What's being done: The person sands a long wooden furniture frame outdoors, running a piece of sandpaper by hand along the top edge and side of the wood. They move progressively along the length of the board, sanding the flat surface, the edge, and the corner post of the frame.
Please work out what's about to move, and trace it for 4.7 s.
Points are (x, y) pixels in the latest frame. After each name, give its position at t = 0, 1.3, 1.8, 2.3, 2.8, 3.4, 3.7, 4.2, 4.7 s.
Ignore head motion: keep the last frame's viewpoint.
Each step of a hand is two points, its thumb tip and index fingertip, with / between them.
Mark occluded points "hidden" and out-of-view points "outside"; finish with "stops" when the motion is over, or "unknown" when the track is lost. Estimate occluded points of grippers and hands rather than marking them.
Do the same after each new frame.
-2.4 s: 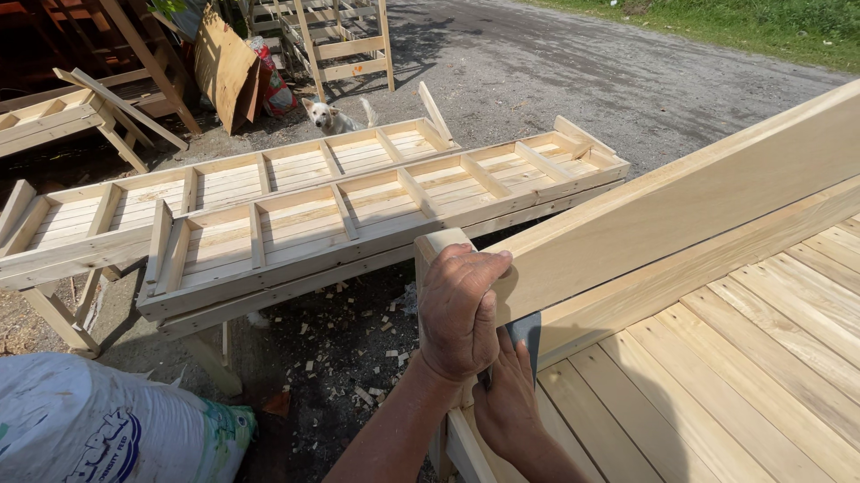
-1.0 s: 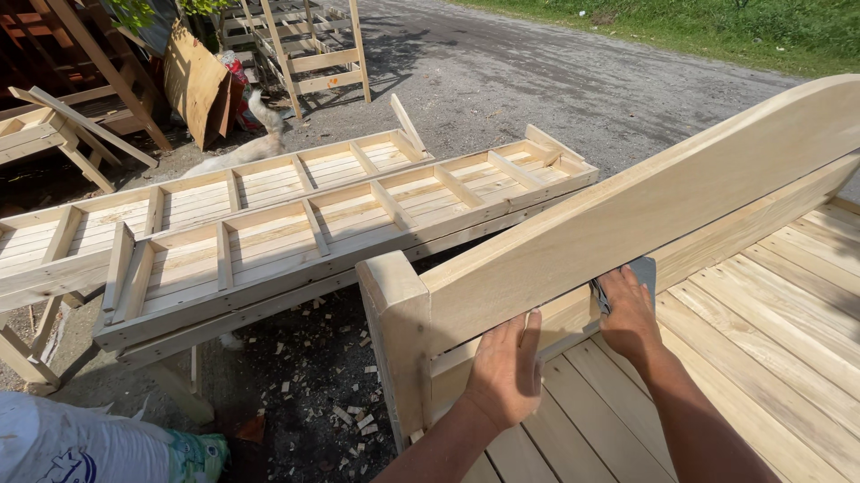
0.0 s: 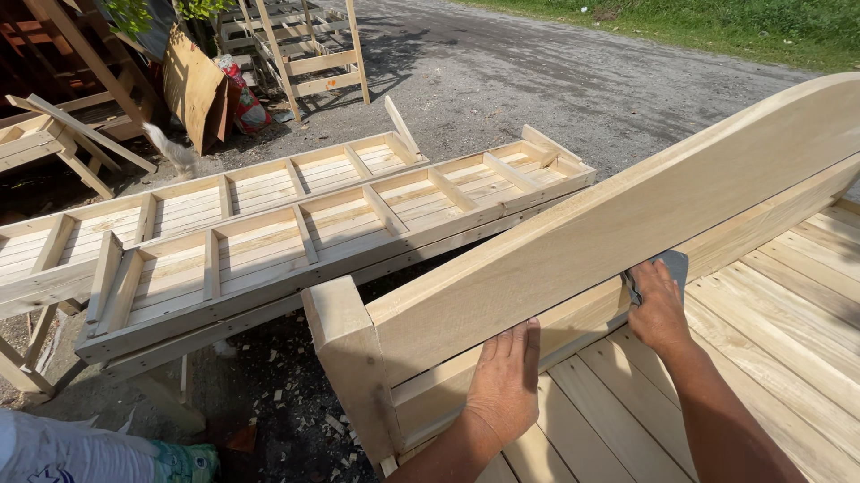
dark gray sandpaper: (666, 271) (648, 294) (656, 281) (664, 276) (670, 273) (665, 279) (672, 277) (675, 275) (687, 261)
left hand: (526, 378)/(524, 319) (571, 370)/(574, 300) (570, 372)/(577, 302) (572, 372)/(574, 303) (573, 374)/(576, 300) (571, 375)/(578, 303) (567, 366)/(582, 296) (566, 368)/(583, 299) (565, 361)/(582, 300)
right hand: (630, 300)/(623, 254) (615, 330)/(615, 279) (633, 307)/(618, 267) (644, 306)/(627, 263) (641, 310)/(630, 262) (619, 293)/(633, 255) (631, 306)/(633, 255) (635, 306)/(644, 251) (658, 283)/(670, 243)

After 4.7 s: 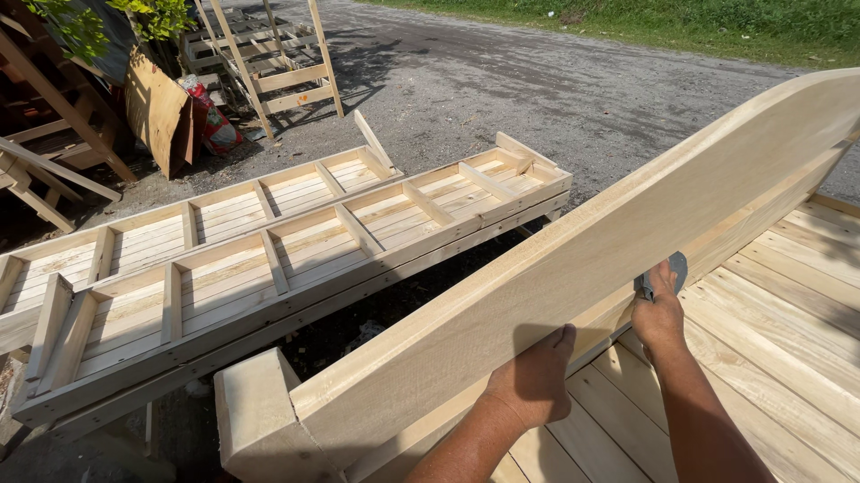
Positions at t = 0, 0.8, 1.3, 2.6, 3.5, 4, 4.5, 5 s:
dark gray sandpaper: (669, 272) (555, 365) (556, 372) (573, 367) outside outside outside (496, 445)
left hand: (549, 394)/(563, 323) (512, 413)/(514, 363) (518, 422)/(513, 363) (536, 363)/(546, 353) (512, 378)/(512, 384) (487, 385)/(491, 407) (475, 426)/(512, 413) (459, 393)/(520, 390)
right hand: (642, 297)/(651, 254) (533, 370)/(560, 346) (546, 370)/(547, 350) (553, 361)/(531, 352) (414, 465)/(428, 430) (412, 482)/(431, 443) (449, 457)/(455, 426) (474, 434)/(485, 399)

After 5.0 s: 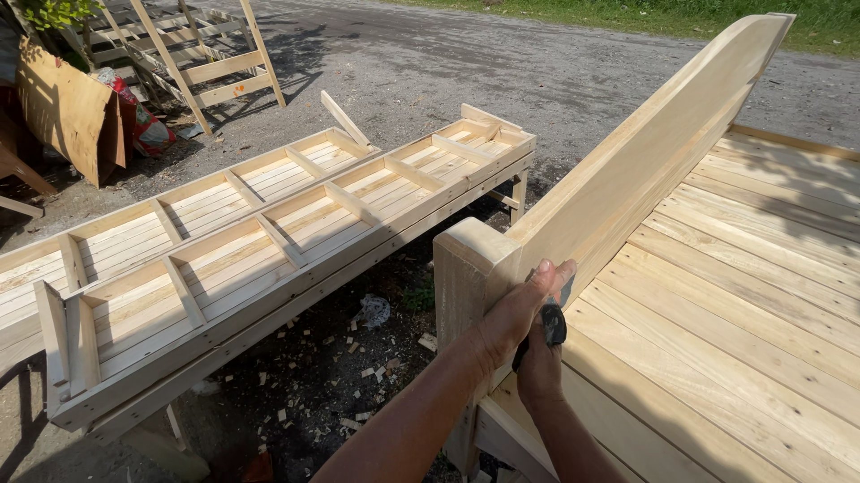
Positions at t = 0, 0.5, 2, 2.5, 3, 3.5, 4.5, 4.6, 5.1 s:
dark gray sandpaper: (552, 321) (551, 349) (564, 340) (579, 297) (582, 273) (599, 255) (649, 212) (649, 214) (649, 222)
left hand: (547, 261)/(572, 267) (566, 276)/(559, 290) (569, 290)/(561, 301) (568, 295)/(568, 308) (588, 283)/(570, 277) (609, 271)/(579, 258) (665, 221)/(633, 211) (666, 225)/(635, 209) (660, 234)/(639, 206)
right hand: (538, 312)/(533, 294) (535, 326)/(520, 320) (540, 322)/(532, 311) (560, 294)/(542, 294) (574, 288)/(552, 270) (591, 257)/(572, 250) (618, 231)/(610, 219) (607, 246)/(609, 230) (655, 224)/(631, 206)

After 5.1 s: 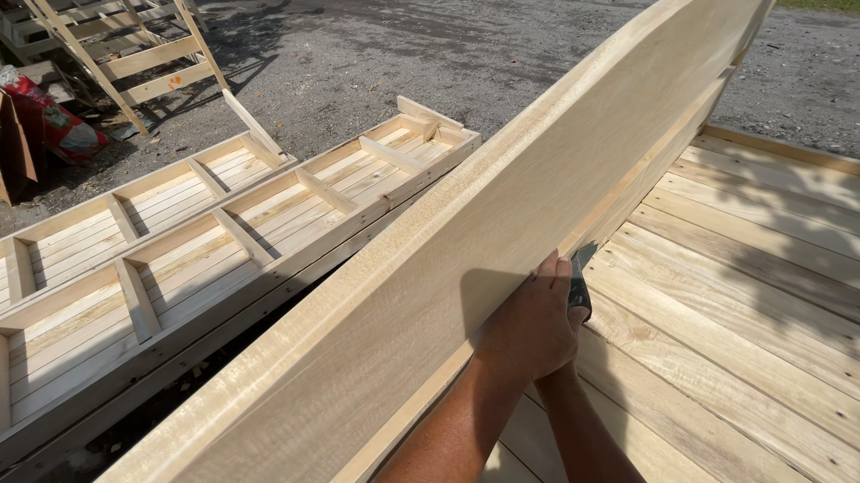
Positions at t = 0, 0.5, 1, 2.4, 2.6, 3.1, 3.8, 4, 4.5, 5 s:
dark gray sandpaper: (579, 280) (598, 260) (608, 249) (601, 244) (601, 237) (610, 232) (630, 202) (602, 247) (606, 241) (609, 239)
left hand: (584, 312)/(559, 263) (594, 294)/(575, 247) (594, 285)/(581, 243) (604, 271)/(592, 235) (605, 269)/(590, 234) (613, 260)/(587, 224) (620, 251)/(594, 221) (620, 250)/(594, 220) (628, 246)/(604, 219) (632, 251)/(603, 222)
right hand: (585, 285)/(556, 253) (600, 253)/(561, 237) (603, 243)/(582, 218) (599, 279)/(573, 252) (579, 270)/(559, 249) (603, 244)/(576, 224) (632, 218)/(598, 202) (586, 277)/(558, 251) stops

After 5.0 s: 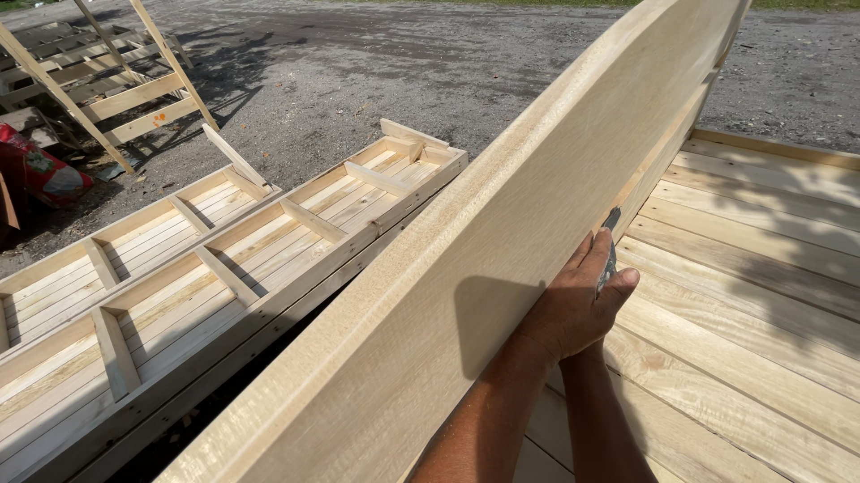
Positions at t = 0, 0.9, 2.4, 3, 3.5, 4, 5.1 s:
dark gray sandpaper: (609, 258) (632, 252) (676, 298) (698, 317) (656, 293) (638, 293) (605, 229)
left hand: (635, 269)/(600, 237) (644, 272)/(608, 239) (629, 264)/(611, 249) (629, 268)/(610, 249) (637, 273)/(612, 248) (639, 274)/(614, 250) (646, 267)/(610, 240)
right hand: (590, 292)/(558, 267) (638, 240)/(604, 232) (620, 247)/(593, 242) (628, 247)/(639, 269) (640, 313)/(683, 299) (634, 301)/(642, 309) (581, 263)/(572, 255)

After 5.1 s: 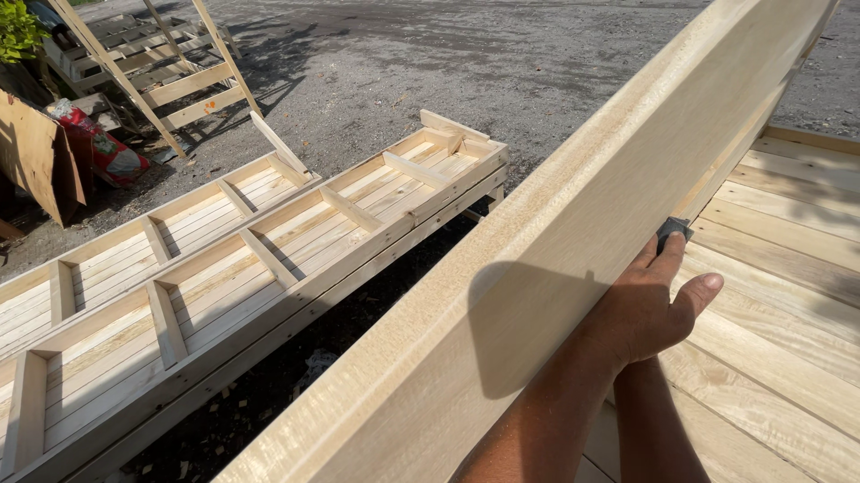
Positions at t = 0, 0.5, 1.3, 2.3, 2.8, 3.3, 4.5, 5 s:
dark gray sandpaper: (673, 231) (697, 211) (699, 215) (710, 203) (706, 222) (696, 233) (637, 278) (644, 273)
left hand: (714, 275)/(669, 244) (721, 284)/(679, 231) (749, 266)/(714, 243) (727, 247)/(696, 219) (712, 246)/(669, 229) (680, 295)/(637, 279) (621, 433)/(622, 405) (612, 384)/(606, 351)
right hand: (635, 267)/(624, 257) (685, 237)/(664, 225) (678, 232)/(653, 214) (736, 216)/(686, 193) (713, 243)/(657, 211) (673, 249)/(623, 230) (626, 277)/(603, 263) (620, 268)/(650, 233)

